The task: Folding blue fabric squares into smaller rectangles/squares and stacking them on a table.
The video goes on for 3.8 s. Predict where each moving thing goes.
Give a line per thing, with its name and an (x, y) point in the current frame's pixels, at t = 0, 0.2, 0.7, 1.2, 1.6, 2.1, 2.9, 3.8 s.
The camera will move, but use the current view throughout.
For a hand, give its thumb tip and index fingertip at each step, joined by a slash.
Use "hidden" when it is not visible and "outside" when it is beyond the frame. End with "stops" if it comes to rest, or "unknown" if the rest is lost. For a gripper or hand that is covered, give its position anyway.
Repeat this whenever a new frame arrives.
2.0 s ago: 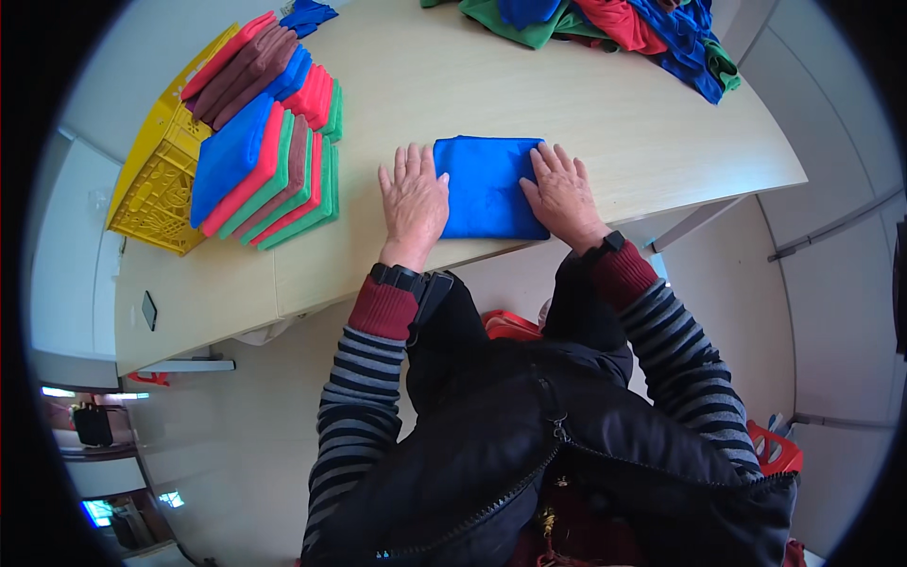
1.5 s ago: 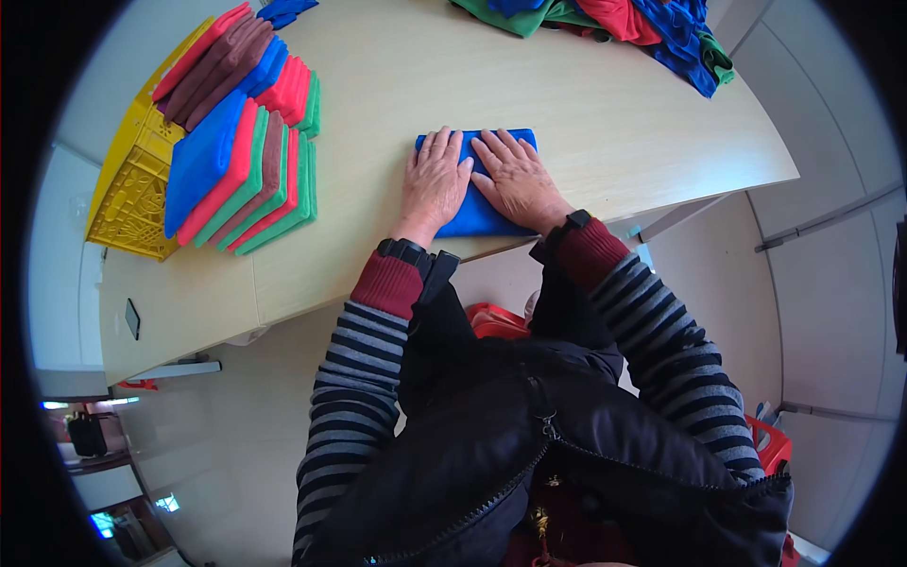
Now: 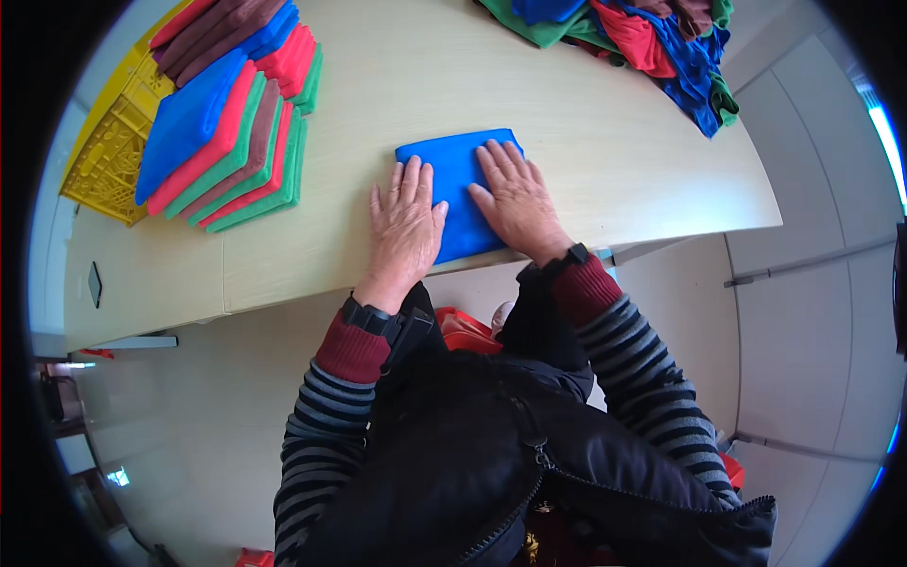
left hand: (444, 207)/(426, 167) (447, 203)/(427, 164) (426, 181)/(406, 148) (459, 195)/(434, 155) (444, 213)/(427, 171) (435, 252)/(422, 205) (446, 223)/(440, 187) (434, 240)/(439, 201)
right hand: (475, 188)/(487, 149) (497, 186)/(510, 150) (515, 173)/(530, 137) (475, 185)/(483, 150) (443, 189)/(450, 150) (429, 201)/(436, 155) (502, 224)/(484, 184) (554, 225)/(529, 194)

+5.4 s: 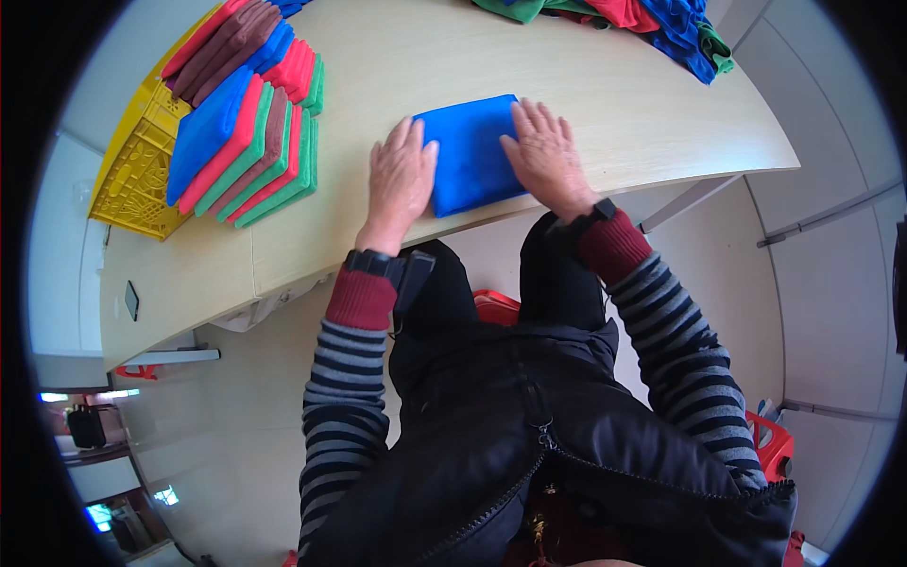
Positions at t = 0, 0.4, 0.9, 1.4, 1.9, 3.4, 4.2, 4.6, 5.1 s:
left hand: (441, 150)/(422, 123) (470, 150)/(450, 121) (438, 157)/(419, 128) (478, 171)/(462, 135) (444, 181)/(428, 148) (444, 176)/(432, 146) unknown
right hand: (507, 141)/(523, 108) (481, 156)/(491, 121) (480, 149)/(491, 116) (477, 153)/(488, 119) (474, 150)/(486, 118) (499, 152)/(510, 121) (452, 153)/(459, 122) (472, 148)/(484, 115) (477, 149)/(486, 118)

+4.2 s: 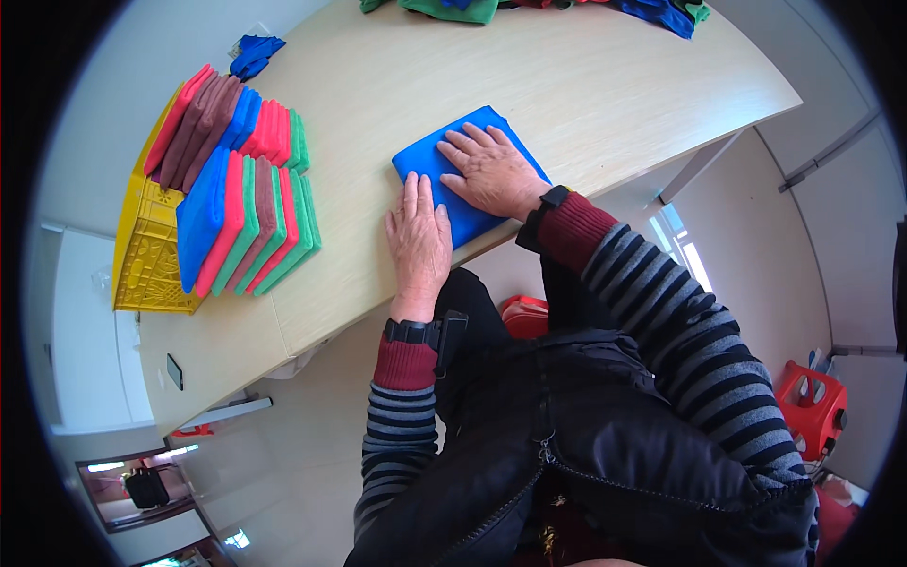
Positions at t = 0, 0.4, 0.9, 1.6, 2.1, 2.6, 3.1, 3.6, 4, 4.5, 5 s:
right hand: (444, 179)/(445, 144) (463, 169)/(468, 132) (468, 169)/(470, 134) (435, 206)/(437, 163) (484, 174)/(487, 136) (435, 196)/(435, 157) (504, 150)/(508, 117) (460, 193)/(461, 155) (511, 175)/(517, 136) (517, 207)/(523, 168) (490, 156)/(491, 122)

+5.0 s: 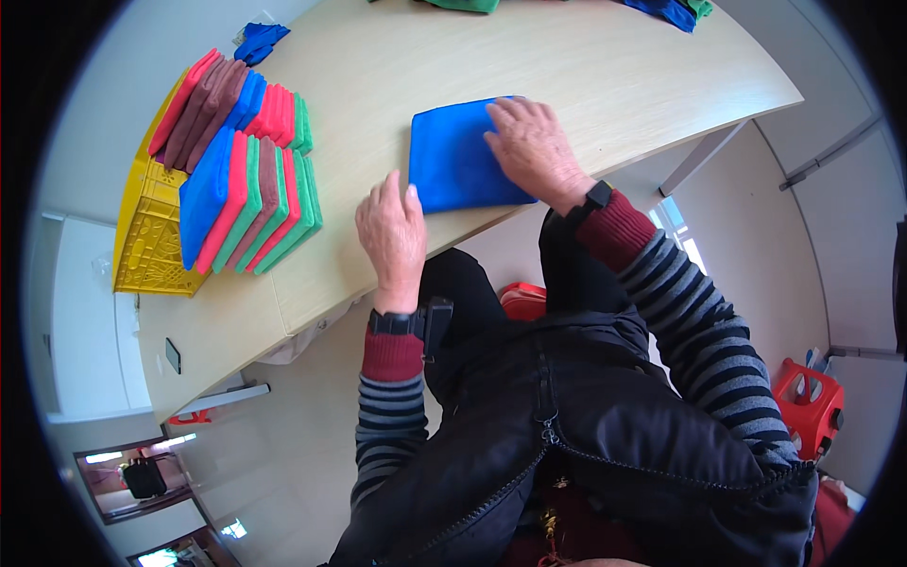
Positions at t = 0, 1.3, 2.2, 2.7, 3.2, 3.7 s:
folded blue cloth: (468, 155) (475, 153) (475, 153) (472, 149) (479, 160) (445, 229)
left hand: (414, 197)/(396, 177) (438, 151)/(406, 131) (447, 138)/(419, 121) (479, 136)/(456, 114) (470, 181)/(448, 153) (434, 265)/(436, 243)
right hand: (490, 137)/(492, 105) (498, 133)/(515, 98) (460, 153)/(472, 113) (465, 151)/(470, 116) (472, 166)/(479, 126) (446, 239)/(448, 187)

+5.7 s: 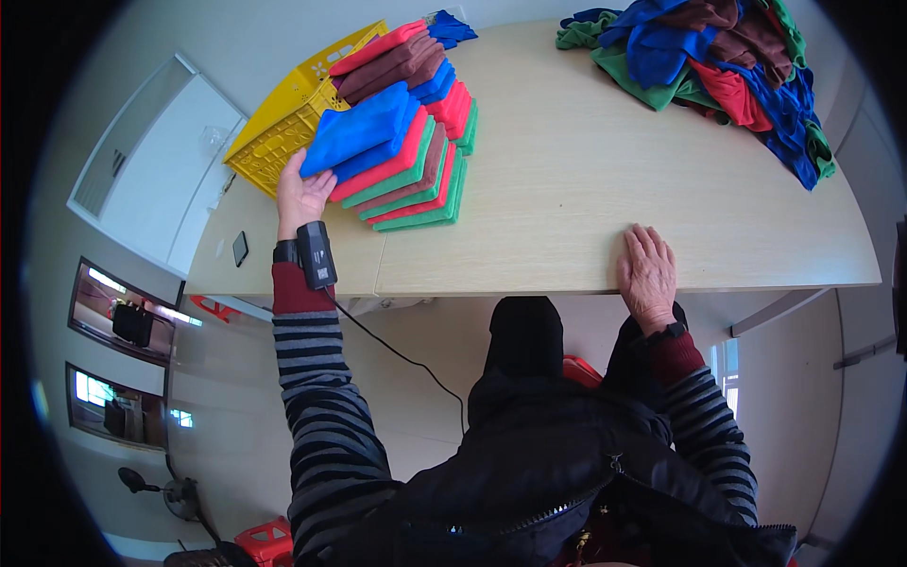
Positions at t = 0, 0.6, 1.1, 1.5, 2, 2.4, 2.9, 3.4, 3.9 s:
loose blue cloth: (768, 99) (768, 99) (768, 99) (768, 99) (770, 95) (757, 101) (702, 183) (667, 204) (654, 207)
loose red cloth: (730, 94) (730, 94) (730, 94) (730, 94) (730, 91) (720, 99) (707, 105) stops
left hand: (303, 150)/(312, 153) (395, 130)/(379, 111) (574, 218)/(577, 185) (588, 210)/(590, 175) (595, 209)/(592, 175) (587, 208)/(591, 174) (588, 204)/(588, 175) (599, 208)/(595, 205) (610, 173)/(601, 160)

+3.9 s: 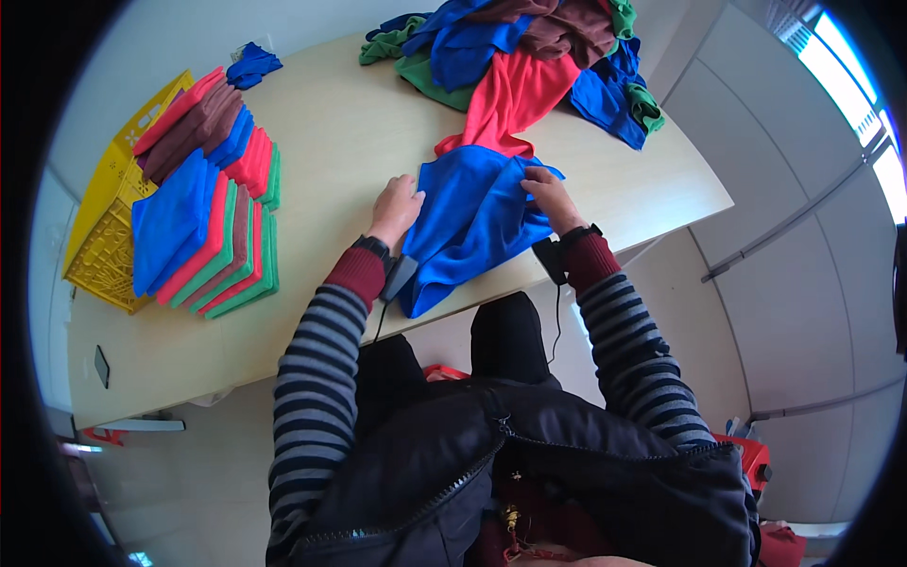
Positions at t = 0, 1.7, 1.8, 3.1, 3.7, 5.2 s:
loose blue cloth: (472, 220) (413, 261) (410, 254) hidden (419, 249) (392, 290)
loose red cloth: (513, 99) (513, 99) (512, 103) (625, 138) (612, 137) (612, 137)
left hand: (423, 193)/(411, 181) (359, 268)/(364, 253) (367, 271)/(373, 257) unknown
right hand: (518, 180)/(519, 170) (433, 190)/(421, 175) (426, 176)/(415, 162) (672, 197)/(675, 199) (584, 143)/(582, 128) (386, 226)/(379, 212)

